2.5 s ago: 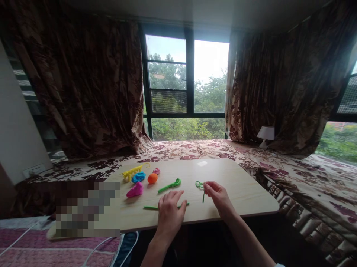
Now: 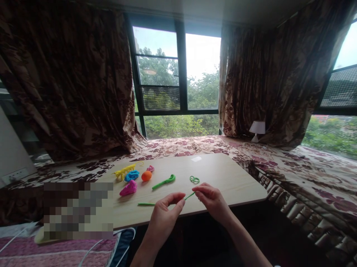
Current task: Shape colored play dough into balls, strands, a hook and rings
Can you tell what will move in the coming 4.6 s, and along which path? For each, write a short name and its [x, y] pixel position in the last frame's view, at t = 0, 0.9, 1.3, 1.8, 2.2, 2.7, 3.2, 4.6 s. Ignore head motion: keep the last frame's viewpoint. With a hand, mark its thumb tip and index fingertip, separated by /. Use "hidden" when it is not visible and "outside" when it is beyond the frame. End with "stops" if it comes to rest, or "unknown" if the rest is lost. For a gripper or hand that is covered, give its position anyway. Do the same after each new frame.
long green play dough strand: [156, 205] [156, 205] [166, 203] [169, 202] stops
left hand: [185, 200]/[186, 195] [185, 199]/[188, 197] [191, 198]/[194, 200] [206, 216]/[198, 197] [209, 225]/[196, 197] [202, 224]/[195, 198] [198, 225]/[194, 199] [195, 225]/[193, 201]
right hand: [198, 192]/[193, 191] [193, 198]/[189, 198] [200, 196]/[198, 199] [202, 199]/[199, 197] [207, 203]/[202, 201] [207, 210]/[201, 203] [206, 211]/[200, 203] [197, 231]/[195, 203]

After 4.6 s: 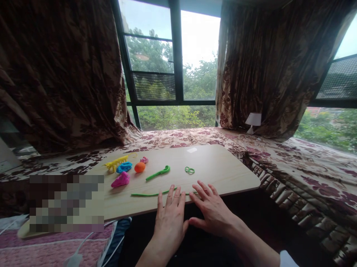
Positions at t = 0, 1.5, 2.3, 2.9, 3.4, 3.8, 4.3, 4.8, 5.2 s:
left hand: [189, 215]/[187, 192] [200, 210]/[199, 188] [191, 214]/[189, 191] [183, 190]/[188, 194] [204, 206]/[201, 189] [203, 207]/[200, 188] [203, 206]/[200, 189] [186, 208]/[187, 191] [179, 210]/[186, 192]
right hand: [191, 220]/[189, 193] [202, 207]/[199, 189] [206, 202]/[197, 188] [207, 187]/[203, 188] [214, 201]/[204, 189] [214, 201]/[204, 188] [218, 198]/[206, 183] [211, 203]/[200, 190] [210, 205]/[200, 191]

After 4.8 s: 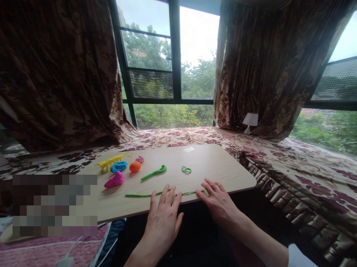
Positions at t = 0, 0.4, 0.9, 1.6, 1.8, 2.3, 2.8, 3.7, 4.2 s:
long green play dough strand: [161, 193] [161, 192] [160, 192] [158, 193] [157, 196] [157, 194] [164, 192] [152, 195] [145, 196]
left hand: [181, 208]/[183, 191] [175, 210]/[182, 191] [176, 207]/[182, 188] [168, 211]/[179, 190] [167, 212]/[179, 191] [169, 211]/[178, 191] [178, 207]/[188, 189] [180, 188]/[184, 185] [179, 189]/[181, 182]
right hand: [207, 203]/[196, 190] [206, 204]/[196, 191] [199, 200]/[188, 188] [195, 200]/[186, 189] [195, 203]/[186, 191] [200, 204]/[188, 191] [208, 203]/[195, 190] [203, 181]/[201, 183] [204, 176]/[199, 175]

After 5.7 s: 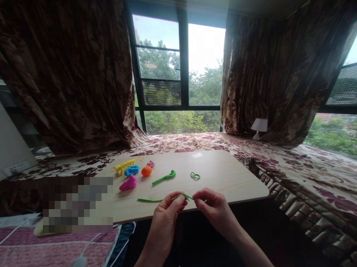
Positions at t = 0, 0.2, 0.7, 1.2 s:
left hand: [183, 198]/[183, 194] [185, 199]/[186, 194] [190, 200]/[191, 195] [191, 202]/[194, 198]

